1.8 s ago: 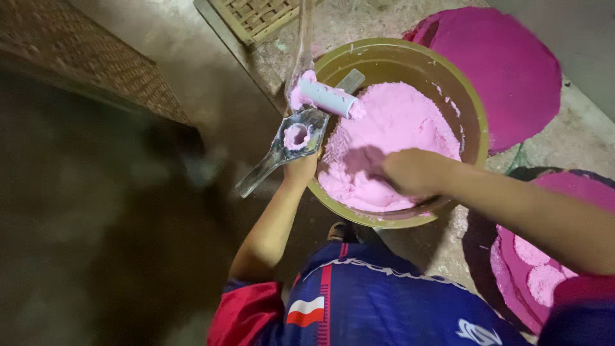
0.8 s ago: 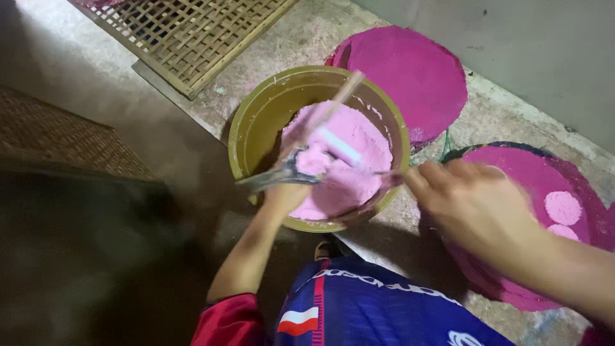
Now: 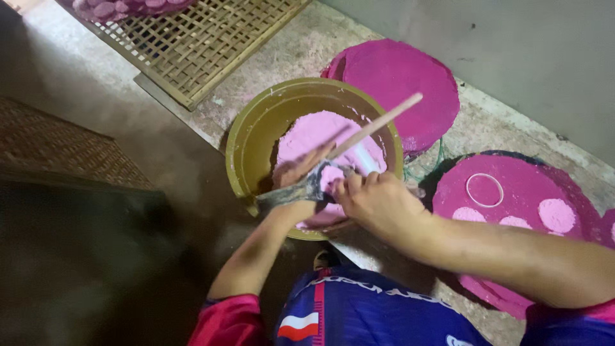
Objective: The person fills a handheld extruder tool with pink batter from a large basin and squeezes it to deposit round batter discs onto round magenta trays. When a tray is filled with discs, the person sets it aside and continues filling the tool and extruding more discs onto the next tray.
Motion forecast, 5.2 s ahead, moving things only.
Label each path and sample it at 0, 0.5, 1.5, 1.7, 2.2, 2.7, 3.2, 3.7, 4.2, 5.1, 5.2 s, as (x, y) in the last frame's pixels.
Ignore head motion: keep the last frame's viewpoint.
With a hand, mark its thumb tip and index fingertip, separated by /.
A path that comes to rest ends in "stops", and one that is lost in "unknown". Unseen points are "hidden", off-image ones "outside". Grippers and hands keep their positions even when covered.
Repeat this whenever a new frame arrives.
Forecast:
dark extruder body with brass barrel: (325, 182) (311, 179) (244, 137) (233, 134) (382, 221) (460, 264) (565, 276) (605, 274) (572, 279) (484, 237) (483, 239)
wooden-handled extruder plunger: (354, 143) (339, 138) (247, 98) (247, 89) (516, 217) (510, 279) (605, 331) outside outside (509, 228) (505, 229)
wooden-handled batter knife: (344, 190) (329, 191) (317, 183) (306, 183) (291, 195) stops
white ring mold: (484, 190) (484, 190) (484, 190) (484, 190) (484, 190) (484, 190) (484, 190) (484, 190) (474, 238) stops
round magenta mesh tray: (514, 231) (514, 231) (514, 231) (514, 231) (514, 231) (514, 231) (497, 229) (527, 229) (550, 224) stops
left hand: (332, 186)/(328, 144) (315, 169)/(312, 136) (263, 138)/(242, 120) (262, 148)/(264, 140) (392, 245)/(406, 216) (458, 290)/(480, 260) (462, 175)/(463, 170) (450, 239)/(447, 208) (460, 260)/(466, 251) (450, 159)/(454, 162) (450, 157)/(451, 163)
right hand: (365, 197)/(353, 181) (359, 195)/(356, 185) (334, 193)/(328, 180) (325, 182)/(316, 162) (504, 236)/(499, 169) (508, 311)/(539, 249) outside/(548, 333) outside/(566, 297) outside/(551, 309) (538, 254)/(511, 286) (533, 253)/(507, 286)

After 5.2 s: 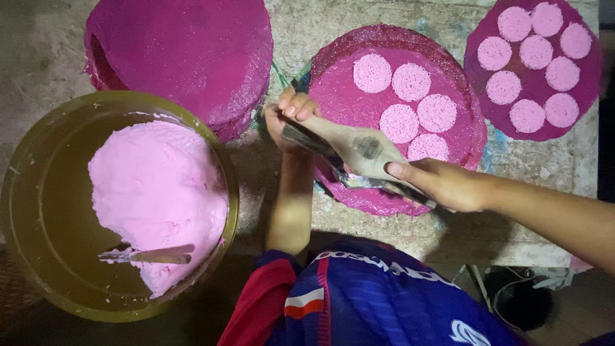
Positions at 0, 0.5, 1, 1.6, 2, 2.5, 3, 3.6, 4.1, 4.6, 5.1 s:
dark extruder body with brass barrel: (352, 171) (356, 155) (363, 159) (344, 135) (427, 114) (466, 122) (374, 133) (368, 123) (359, 129) (361, 114) (395, 75)
wooden-handled extruder plunger: (366, 148) (375, 139) (381, 138) (381, 136) (482, 127) (520, 140) (392, 107) (379, 101) (367, 108) (370, 93) (433, 75)
white ring mold: (352, 167) (352, 168) (352, 168) (352, 168) (354, 166) (357, 124) stops
left hand: (280, 99)/(282, 107) (290, 84)/(297, 91) (294, 93)/(301, 96) (295, 100)/(309, 89) (356, 186)/(357, 130) (361, 147)/(353, 90) (289, 60)/(317, 69) (291, 62)/(306, 77) (285, 68)/(299, 80) (282, 56)/(297, 67) (366, 138)/(344, 94)
right hand: (394, 166)/(397, 196) (394, 160)/(402, 167) (396, 158)/(411, 186) (406, 166)/(392, 148) (503, 174)/(444, 148) (529, 187)/(469, 161) (414, 126)/(420, 160) (396, 121)/(417, 124) (384, 125)/(404, 138) (385, 112)/(404, 115) (451, 114)/(429, 116)

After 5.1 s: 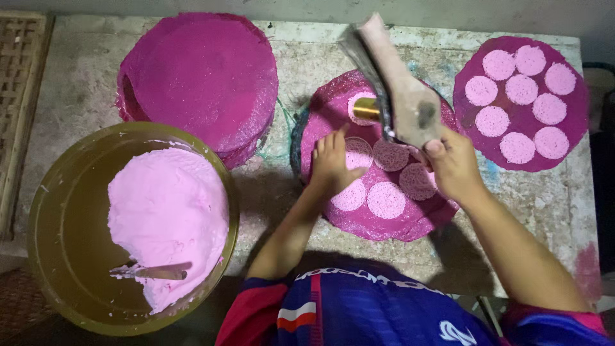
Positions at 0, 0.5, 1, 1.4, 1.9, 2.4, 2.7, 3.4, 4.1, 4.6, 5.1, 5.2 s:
dark extruder body with brass barrel: (382, 111) (470, 156) (358, 224) (313, 331) (91, 338) (62, 298) (90, 287) (125, 274) (139, 263) (130, 259) (134, 260) (120, 273)
wooden-handled extruder plunger: (416, 111) (498, 163) (385, 210) (339, 344) (252, 304) (38, 245) (59, 240) (105, 220) (136, 212) (127, 205) (129, 208) (112, 214)
wooden-handled batter knife: (149, 273) (149, 273) (149, 273) (149, 273) (149, 273) (149, 273) (143, 243) (189, 249) (143, 278) (117, 288) (128, 277) (114, 279)
white ring mold: (354, 155) (327, 119) (332, 123) stops
left hand: (363, 166)/(341, 126) (341, 137)/(307, 91) (376, 221)/(375, 179) (313, 319)/(326, 304) (145, 341)/(158, 317) (91, 280)/(81, 276) (106, 266)/(89, 263) (131, 256)/(86, 245) (158, 251)/(157, 239) (149, 249)/(147, 243) (143, 245)/(135, 235) (140, 255)/(109, 237)
right hand: (432, 145)/(416, 147) (502, 200)/(471, 202) (419, 254)/(429, 225) outside/(366, 301) (271, 296)/(265, 261) (181, 244)/(162, 227) (176, 236)/(176, 227) (226, 234)/(216, 230) (218, 249)/(179, 235) (193, 237)/(172, 225) (205, 247)/(186, 235) (195, 247)/(177, 234)

